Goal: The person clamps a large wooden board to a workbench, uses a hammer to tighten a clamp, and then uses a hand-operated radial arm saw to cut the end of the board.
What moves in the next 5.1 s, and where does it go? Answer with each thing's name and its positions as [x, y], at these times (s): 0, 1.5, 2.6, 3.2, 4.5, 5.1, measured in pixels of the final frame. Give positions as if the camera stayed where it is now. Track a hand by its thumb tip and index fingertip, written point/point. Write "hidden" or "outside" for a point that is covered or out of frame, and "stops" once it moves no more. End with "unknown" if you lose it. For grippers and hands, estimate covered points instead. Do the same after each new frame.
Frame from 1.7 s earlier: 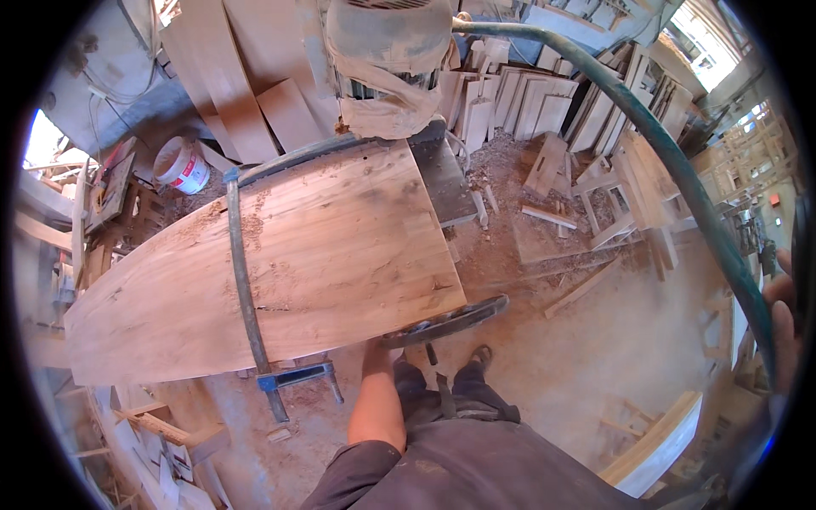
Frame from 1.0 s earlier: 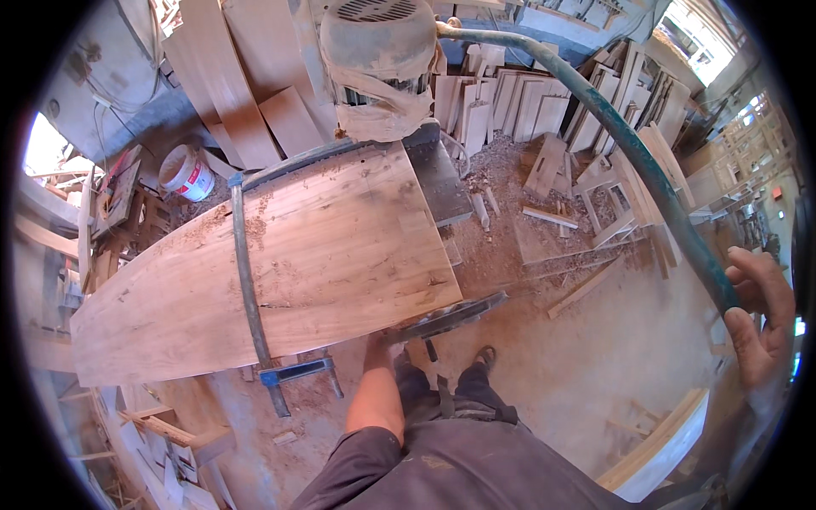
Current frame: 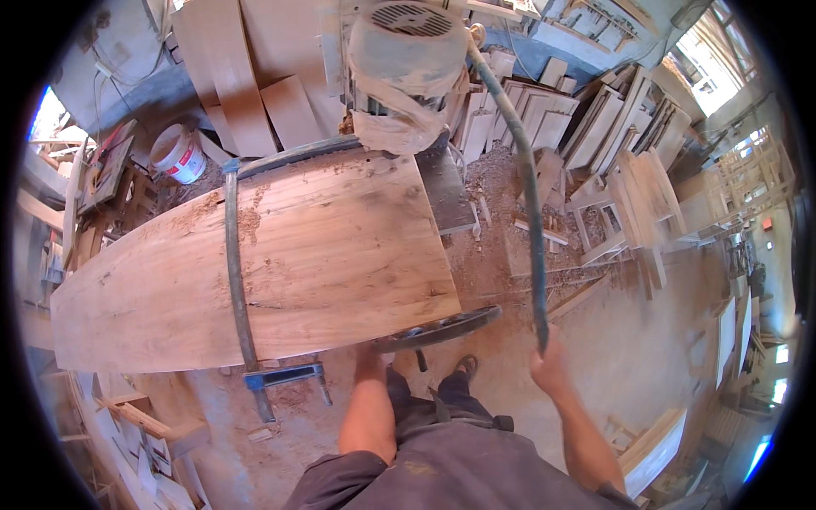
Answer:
long green metal machine lever: [527, 172] [658, 133] [678, 138] [540, 174] [658, 132] [636, 161]
left hand: [370, 320]/[380, 320] [366, 322]/[373, 318] [382, 332]/[382, 329] [390, 329]/[386, 328] [371, 323]/[377, 322] [374, 323]/[389, 327]
right hand: [537, 349]/[547, 322] [774, 309]/[785, 254] unknown

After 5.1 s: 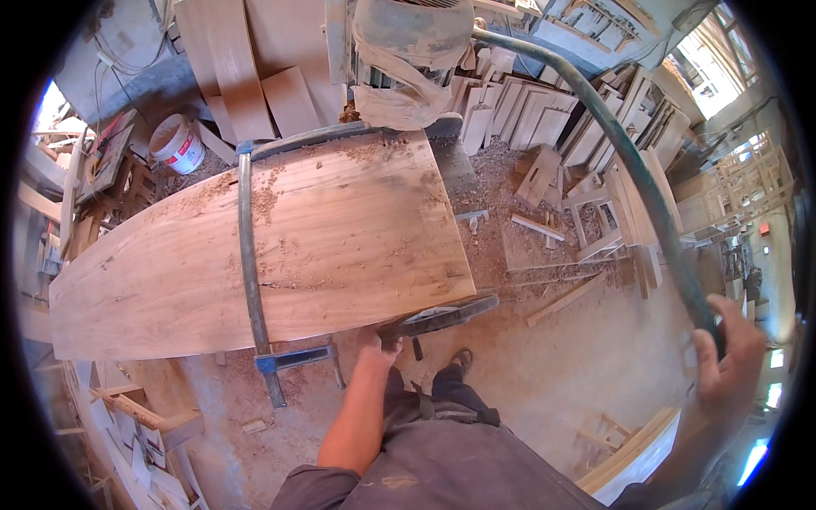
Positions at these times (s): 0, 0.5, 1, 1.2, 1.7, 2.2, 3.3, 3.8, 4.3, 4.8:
long green metal machine lever: [621, 143] [507, 157] [628, 123] [554, 161] [641, 134] [587, 139] [522, 163] [526, 158] [545, 156] [553, 158]
large wooden board: [278, 247] [268, 260] stops
left hand: [372, 313]/[387, 316] [356, 315]/[365, 308] [358, 312]/[362, 311] [357, 315]/[360, 312] [370, 326]/[368, 319] [356, 314]/[369, 305] [356, 312]/[359, 317] [368, 314]/[371, 306] stops
right hand: [708, 331]/[715, 303] [520, 331]/[529, 316] [753, 290]/[751, 267] [586, 360]/[596, 337] [768, 282]/[771, 250] [667, 330]/[672, 306] [538, 341]/[548, 331] [554, 345]/[564, 333] [581, 351]/[593, 339] [584, 349]/[596, 333]

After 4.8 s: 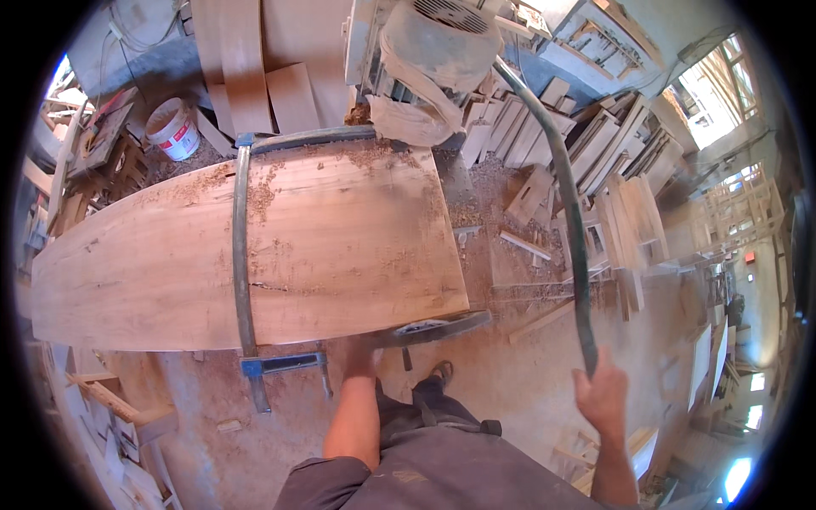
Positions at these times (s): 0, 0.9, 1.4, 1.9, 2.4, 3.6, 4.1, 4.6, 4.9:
long green metal machine lever: [567, 185] [538, 197] [581, 182] [574, 190] [575, 190] [562, 197] [535, 198] [518, 189] [512, 187]
black metal handwheel: [427, 330] [428, 338] [432, 338] [428, 342] [434, 338] [443, 336] [424, 334] [411, 331] [418, 331]
left hand: [354, 318]/[360, 313] [350, 330]/[358, 323] [356, 309]/[366, 302] [358, 318]/[367, 313] [365, 303]/[373, 299] [369, 299]/[376, 296] [346, 319]/[353, 313] [335, 331]/[342, 322] [342, 323]/[351, 316]
right hand: [579, 373]/[592, 358] [526, 366]/[538, 353] [593, 380]/[602, 360] [584, 378]/[596, 361] [584, 374]/[596, 358] [552, 359]/[562, 349] [531, 365]/[543, 351] [514, 364]/[526, 349] [506, 358]/[515, 344]

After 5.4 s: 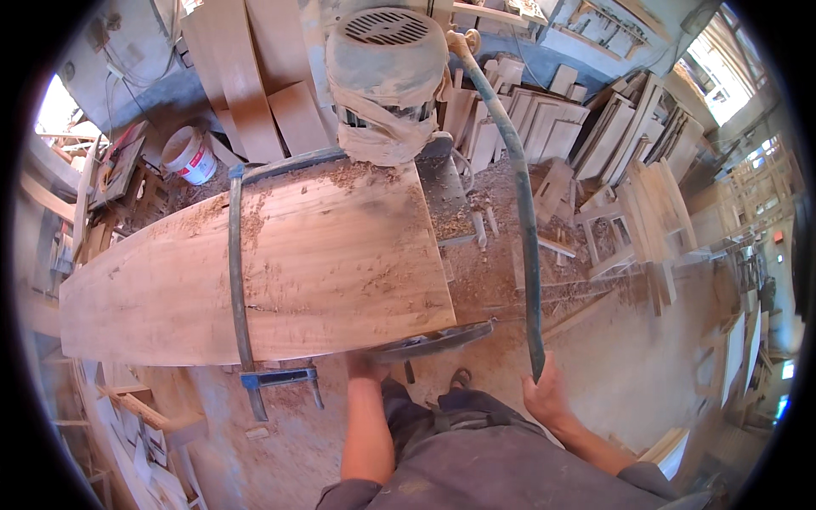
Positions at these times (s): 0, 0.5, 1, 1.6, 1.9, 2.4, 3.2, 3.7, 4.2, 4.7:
long green metal machine lever: [524, 191] [538, 187] [521, 196] [508, 198] [492, 196] [507, 190] [515, 190] [494, 190] [548, 188] [514, 188]
black metal handwheel: [427, 343] [434, 342] [437, 341] [431, 349] [426, 356] [428, 344] [435, 344] [424, 359] [408, 351] [408, 351]
large wooden board: [270, 268] [270, 272] [273, 268] [268, 267] [263, 267] [264, 269] [263, 266] [260, 269] [254, 276] [256, 274]
left hand: [354, 329]/[364, 328] [360, 324]/[369, 321] [364, 323]/[371, 316] [361, 348]/[360, 338] [364, 351]/[355, 345] [349, 345]/[355, 334] [356, 341]/[361, 327] [367, 350]/[357, 344] [348, 348]/[360, 339] [348, 338]/[352, 330]
right hand: [528, 376]/[539, 361] [545, 379]/[556, 363] [522, 362]/[533, 349] [509, 369]/[522, 355] [498, 370]/[511, 357] [507, 367]/[518, 354] [515, 362]/[527, 348] [497, 365]/[511, 350] [569, 415]/[579, 385] [510, 367]/[518, 354]

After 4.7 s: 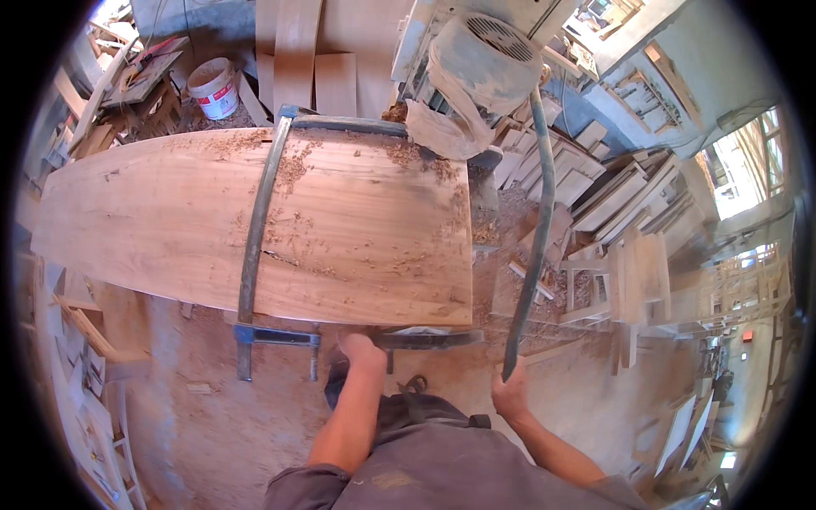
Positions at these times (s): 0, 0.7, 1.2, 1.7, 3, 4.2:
long green metal machine lever: [546, 217] [557, 222] [564, 229] [740, 142] hidden hidden
black metal handwheel: [418, 339] [435, 334] [432, 337] [436, 332] [436, 332] hidden
large wooden board: [265, 223] [275, 223] [272, 224] [219, 130] stops
left hand: [346, 314]/[350, 307] [356, 310]/[365, 308] [360, 307]/[367, 306] [350, 348]/[352, 343] [207, 463]/[202, 458] [134, 454]/[135, 453]
right hand: [501, 376]/[511, 365] [511, 374]/[523, 362] [528, 380]/[539, 370] [755, 379]/[759, 355] [266, 443]/[262, 430] [95, 354]/[91, 349]

